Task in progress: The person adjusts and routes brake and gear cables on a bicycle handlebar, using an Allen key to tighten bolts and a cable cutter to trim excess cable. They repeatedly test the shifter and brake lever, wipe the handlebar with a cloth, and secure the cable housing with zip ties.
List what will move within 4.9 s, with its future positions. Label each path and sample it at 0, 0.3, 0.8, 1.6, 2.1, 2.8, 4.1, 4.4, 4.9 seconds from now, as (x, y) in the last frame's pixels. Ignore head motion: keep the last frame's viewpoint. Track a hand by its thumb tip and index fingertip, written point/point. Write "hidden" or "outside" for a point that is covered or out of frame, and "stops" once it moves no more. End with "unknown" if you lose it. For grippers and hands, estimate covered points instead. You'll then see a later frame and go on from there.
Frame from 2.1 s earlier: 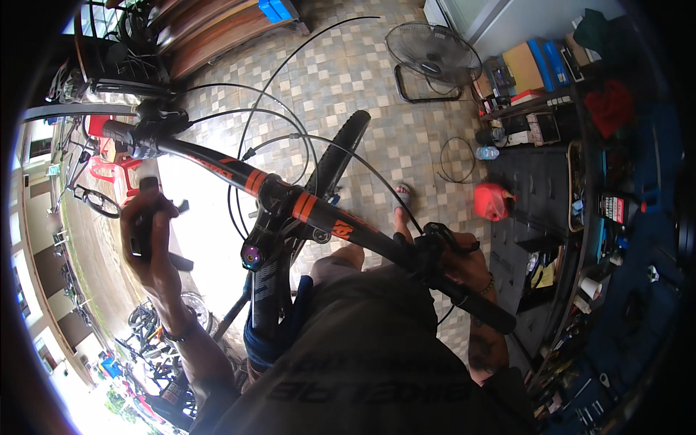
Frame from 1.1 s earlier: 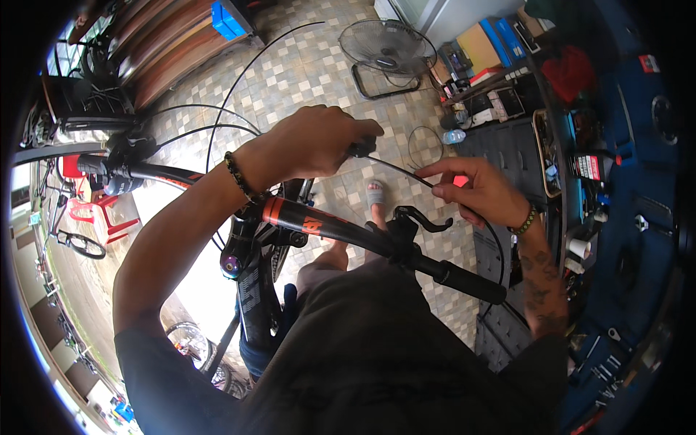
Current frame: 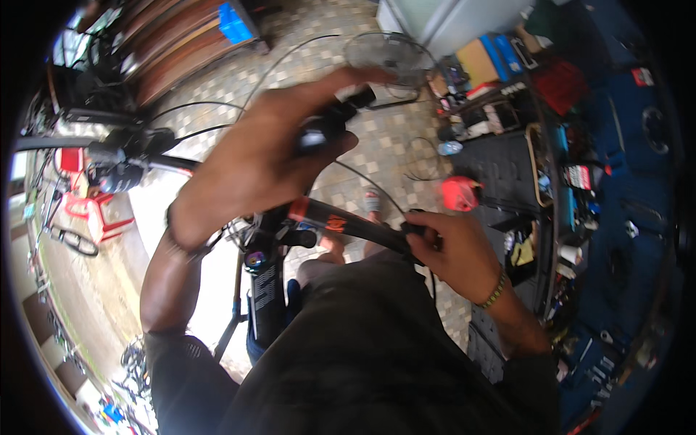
black cable cutter: (329, 123) (131, 246) (213, 236) (212, 241) (214, 241) (213, 244) (333, 302) (332, 285) (335, 281)
black brake hose: (368, 181) (335, 164) (340, 162) (351, 168) (352, 167) (352, 169) (348, 113) (344, 113) (331, 95)
left hand: (346, 144)/(390, 82) (137, 252)/(139, 240) (235, 229)/(231, 224) (231, 232)/(229, 224) (232, 231)/(229, 224) (230, 232)/(229, 223) (351, 313)/(343, 282) (350, 290)/(351, 284) (347, 291)/(340, 278)
right hand: (410, 237)/(407, 214) (418, 246)/(416, 222) (420, 250)/(422, 224) (409, 236)/(409, 218) (417, 246)/(418, 227) (418, 246)/(421, 232) (422, 136)/(419, 128) (428, 137)/(428, 129) (437, 115)/(437, 109)

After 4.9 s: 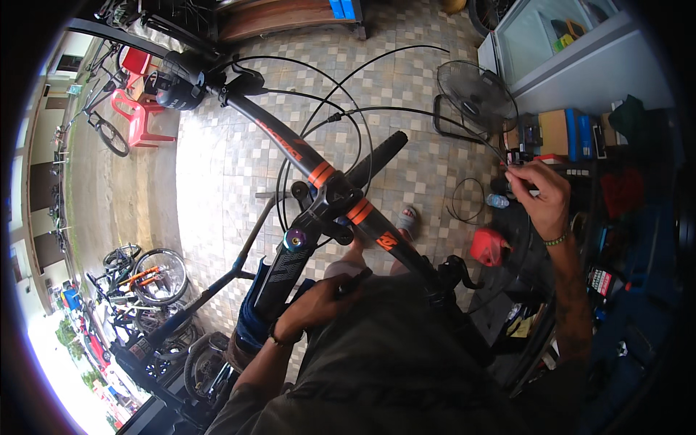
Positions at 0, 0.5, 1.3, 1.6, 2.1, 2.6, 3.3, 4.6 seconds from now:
black cable cutter: (350, 283) (256, 285) (238, 178) (265, 178) (268, 172) (265, 177) (260, 182) (225, 193)
black brake hose: (424, 113) (427, 162) (411, 179) (409, 175) (409, 176) (417, 187) (419, 193) (408, 169)
left hand: (358, 298)/(355, 282) (260, 307)/(271, 265) (254, 187)/(259, 190) (280, 192)/(293, 186) (280, 194)/(294, 181) (278, 194)/(288, 183) (276, 199)/(280, 184) (239, 195)/(244, 197)
right hand: (511, 175)/(514, 170) (504, 238)/(505, 238) (456, 273)/(460, 274) (457, 278)/(462, 278) (454, 277)/(459, 276) (448, 283)/(454, 281) (443, 284)/(451, 282) (455, 249)/(462, 244)

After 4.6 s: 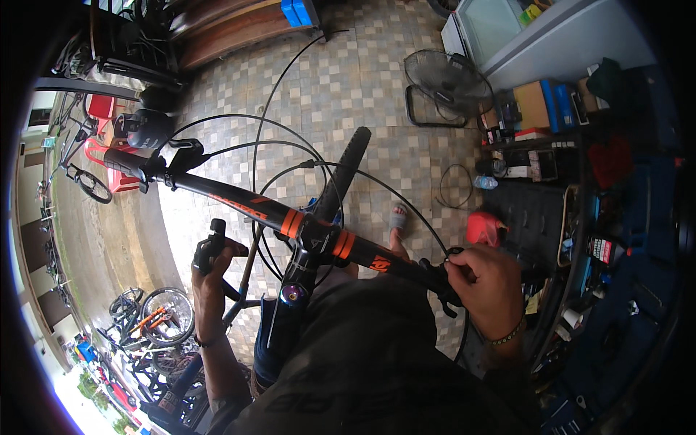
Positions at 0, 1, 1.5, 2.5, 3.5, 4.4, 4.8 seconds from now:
black cable cutter: (212, 248) (216, 259) (206, 262) (203, 279) (429, 239) stops
black brake hose: (391, 191) (394, 190) (402, 193) (395, 191) (394, 174) (379, 174) (376, 172)
black and orange bicycle handlebar: (318, 234) (307, 238) (299, 237) (304, 239) (311, 235) stops
left hand: (227, 249)/(233, 247) (226, 259)/(228, 256) (216, 262)/(221, 259) (217, 275)/(227, 276) (436, 249)/(433, 242) (438, 243)/(433, 237) (440, 244)/(434, 236)
right hand: (452, 265)/(458, 260) (442, 279)/(458, 278) (435, 280)/(450, 284) (439, 286)/(455, 282) (448, 220)/(457, 216) (451, 239)/(447, 231) (452, 238)/(451, 231)

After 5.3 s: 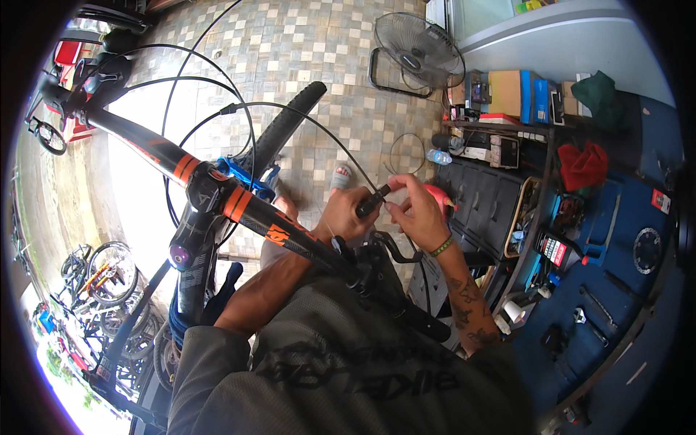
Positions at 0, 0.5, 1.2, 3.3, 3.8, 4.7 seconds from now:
black cable cutter: (371, 202) (365, 195) (334, 210) (269, 241) (265, 233) (267, 245)
black brake hose: (311, 120) (309, 114) (306, 114) (306, 130) (318, 133) (269, 73)
left hand: (376, 208)/(370, 203) (370, 200)/(360, 199) (333, 226)/(334, 213) (281, 240)/(283, 235) (275, 238)/(273, 234) (277, 249)/(276, 243)
right hand: (389, 202)/(392, 186) (358, 174)/(364, 171) (352, 205)/(350, 210) (350, 205)/(352, 223) (369, 216)/(365, 204) (287, 131)/(289, 137)

